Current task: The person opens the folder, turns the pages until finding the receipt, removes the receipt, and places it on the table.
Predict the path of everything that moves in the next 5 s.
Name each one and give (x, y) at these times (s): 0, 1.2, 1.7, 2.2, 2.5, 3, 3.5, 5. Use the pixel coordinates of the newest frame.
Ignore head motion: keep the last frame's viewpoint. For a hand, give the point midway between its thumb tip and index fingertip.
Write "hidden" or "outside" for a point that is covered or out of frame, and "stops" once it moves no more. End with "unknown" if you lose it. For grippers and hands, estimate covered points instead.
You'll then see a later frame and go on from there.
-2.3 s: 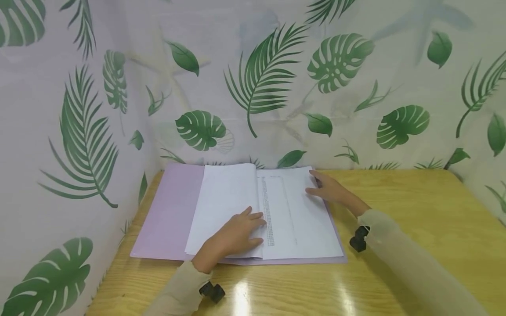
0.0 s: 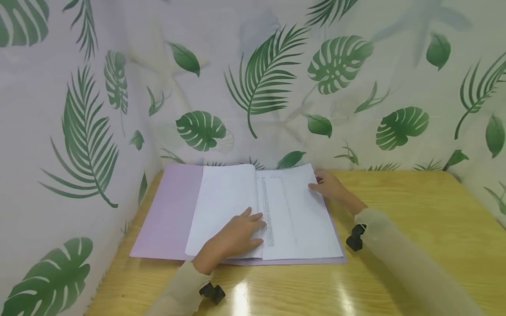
white printed page: (296, 212) (295, 212) (296, 209) (285, 211) (286, 209) (275, 207) (259, 201) (246, 209)
left hand: (271, 226) (271, 230) (269, 230) (270, 233) (271, 236) (269, 236) (266, 229) (271, 211)
right hand: (314, 176) (316, 174) (316, 178) (302, 186) (293, 187) (287, 189) (282, 194) (277, 196)

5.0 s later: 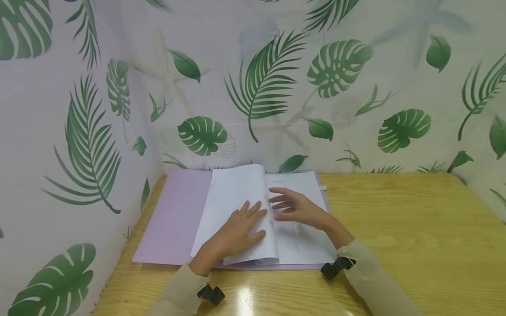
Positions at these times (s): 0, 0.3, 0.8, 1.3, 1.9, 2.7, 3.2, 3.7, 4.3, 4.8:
white printed page: (247, 212) (238, 211) (229, 211) stops
white printed page: (299, 225) (299, 225) (299, 225) (299, 225) (297, 218) (297, 216) (300, 213) (296, 214) (290, 211) (287, 209)
left hand: (273, 215) (271, 218) (268, 226) (271, 233) (270, 232) (270, 232) (271, 233) (273, 236) (272, 236) (274, 240)
right hand: (278, 200) (285, 193) (306, 178) (316, 176) (314, 180) (315, 175) (317, 180) (313, 184) (308, 188) (299, 191)

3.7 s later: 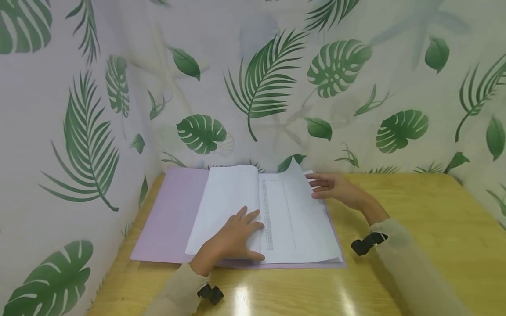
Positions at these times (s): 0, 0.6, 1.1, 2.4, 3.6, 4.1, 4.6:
white printed page: (296, 212) (293, 212) (286, 213) (273, 211) (253, 209) (243, 210) (235, 210)
left hand: (271, 235) (270, 234) (273, 239) (264, 204) (263, 210) (270, 218) (275, 225)
right hand: (312, 183) (307, 187) (298, 190) (284, 197) (276, 200) (279, 197) (302, 177)

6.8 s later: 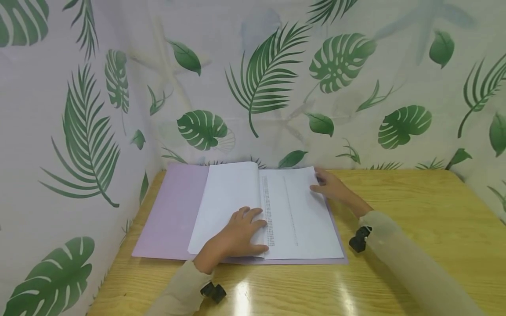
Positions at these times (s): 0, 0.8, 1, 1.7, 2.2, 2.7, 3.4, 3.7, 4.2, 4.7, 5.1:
white printed page: hidden (299, 212) (300, 209) (297, 209) (293, 210) (286, 209) (279, 209) (275, 210) (268, 201) (256, 199) (251, 204)
left hand: (274, 229) (274, 229) (274, 229) (274, 229) (274, 229) (274, 235) (275, 231) (272, 222) (258, 182) (269, 200) (270, 209)

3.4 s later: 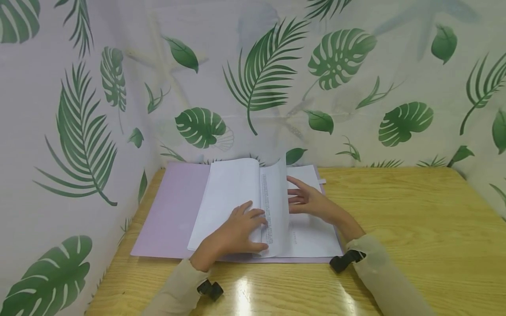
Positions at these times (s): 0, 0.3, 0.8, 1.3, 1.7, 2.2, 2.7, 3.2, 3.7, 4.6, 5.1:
white printed page: (277, 207) (274, 208) (266, 199) (254, 197) (249, 203) (241, 203) (234, 204) (231, 206) stops
white printed page: (308, 221) (308, 221) (308, 221) (308, 221) (308, 221) (308, 221) (308, 221) (308, 221) (298, 217) stops
left hand: (273, 229) (271, 220) (257, 180) (268, 199) (269, 207) (263, 208) (267, 214) stops
right hand: (291, 189) (287, 190) (279, 193) (278, 192) (285, 184) (298, 173) (314, 168) (317, 172) stops

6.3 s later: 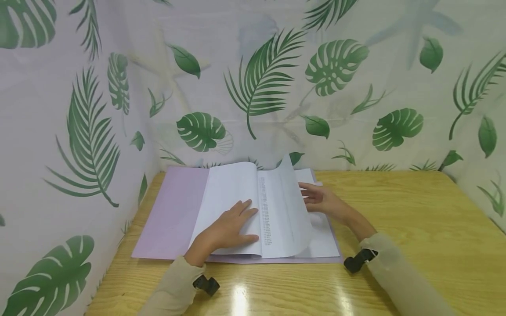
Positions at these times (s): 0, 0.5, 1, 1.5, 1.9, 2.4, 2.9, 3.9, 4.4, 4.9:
white printed page: (289, 209) (278, 206) (269, 203) (260, 199) (271, 202) (272, 206) (261, 207) (251, 208) (245, 207) (241, 207)
right hand: (303, 192) (288, 194) (282, 195) (279, 194) (285, 186) (281, 193) (275, 191) (290, 182) (309, 177) (315, 178)

